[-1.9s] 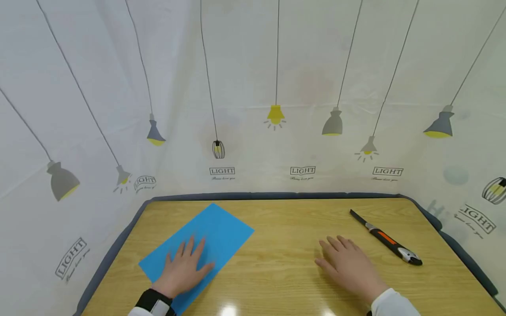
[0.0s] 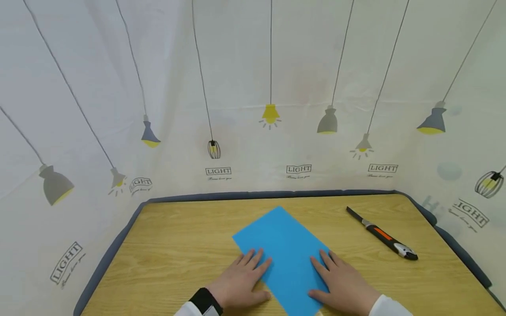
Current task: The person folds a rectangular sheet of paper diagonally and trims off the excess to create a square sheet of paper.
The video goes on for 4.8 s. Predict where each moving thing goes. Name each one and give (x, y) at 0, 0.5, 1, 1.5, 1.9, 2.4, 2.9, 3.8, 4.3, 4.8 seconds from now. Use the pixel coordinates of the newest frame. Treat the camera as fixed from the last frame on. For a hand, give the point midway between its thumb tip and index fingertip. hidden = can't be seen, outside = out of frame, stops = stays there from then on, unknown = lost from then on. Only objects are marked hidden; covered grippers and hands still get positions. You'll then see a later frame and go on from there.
blue sheet of paper: (285, 258) (288, 267) (276, 262) (273, 262) (274, 262) (273, 260) (273, 256) (265, 244) stops
left hand: (271, 269) (280, 276) (269, 273) (270, 275) (274, 277) (274, 276) (272, 270) (258, 257) (256, 235) (270, 243)
right hand: (307, 270) (314, 281) (300, 287) (298, 285) unknown

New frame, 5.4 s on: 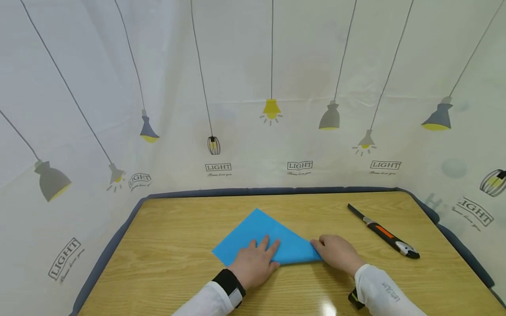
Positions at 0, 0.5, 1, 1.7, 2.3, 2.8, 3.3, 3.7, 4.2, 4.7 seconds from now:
right hand: (313, 243) (312, 248) (310, 245) (306, 241) (316, 244) (315, 243) (315, 243) (314, 243) (315, 243) (323, 245)

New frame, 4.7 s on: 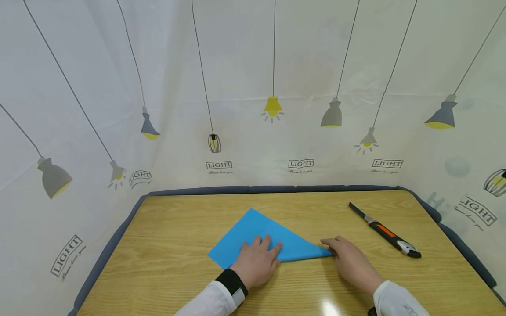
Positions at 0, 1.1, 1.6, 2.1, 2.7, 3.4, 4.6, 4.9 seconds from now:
right hand: (323, 243) (318, 247) (319, 247) (319, 247) (318, 247) (319, 246) (286, 253) (286, 254)

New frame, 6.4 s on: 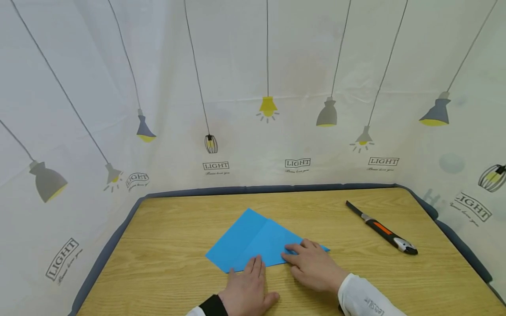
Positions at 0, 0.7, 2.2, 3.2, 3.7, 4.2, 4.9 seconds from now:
right hand: (284, 254) (273, 266) (275, 267) (282, 264) (293, 263) (305, 260) (320, 258)

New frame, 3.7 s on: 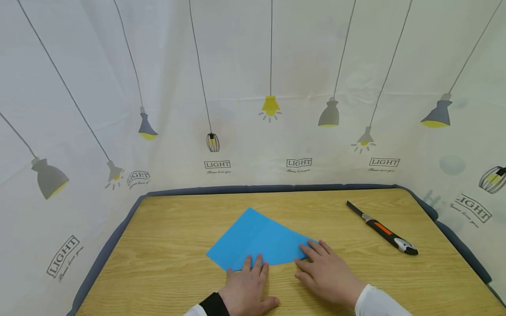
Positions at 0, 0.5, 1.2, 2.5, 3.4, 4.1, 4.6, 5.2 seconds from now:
blue sheet of paper: (260, 242) (260, 242) (260, 242) (261, 240) (271, 242) (282, 247) stops
left hand: (274, 276) (274, 276) (274, 276) (273, 273) (268, 265) (272, 259) (265, 253) (251, 231)
right hand: (294, 262) (307, 259) (321, 257) (326, 258) (308, 257) (298, 252) unknown

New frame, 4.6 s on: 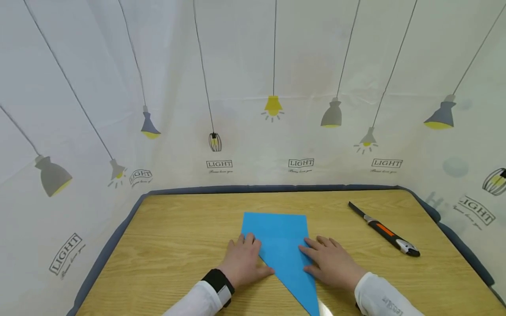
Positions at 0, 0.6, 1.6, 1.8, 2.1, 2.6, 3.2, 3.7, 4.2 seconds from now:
blue sheet of paper: (284, 248) (284, 249) (286, 247) (285, 246) (285, 245) (286, 239) (288, 234) (285, 230) (287, 225)
left hand: (266, 253) (253, 231) (250, 230) (248, 227) (249, 226) (248, 222) (244, 226) (240, 222) (242, 213)

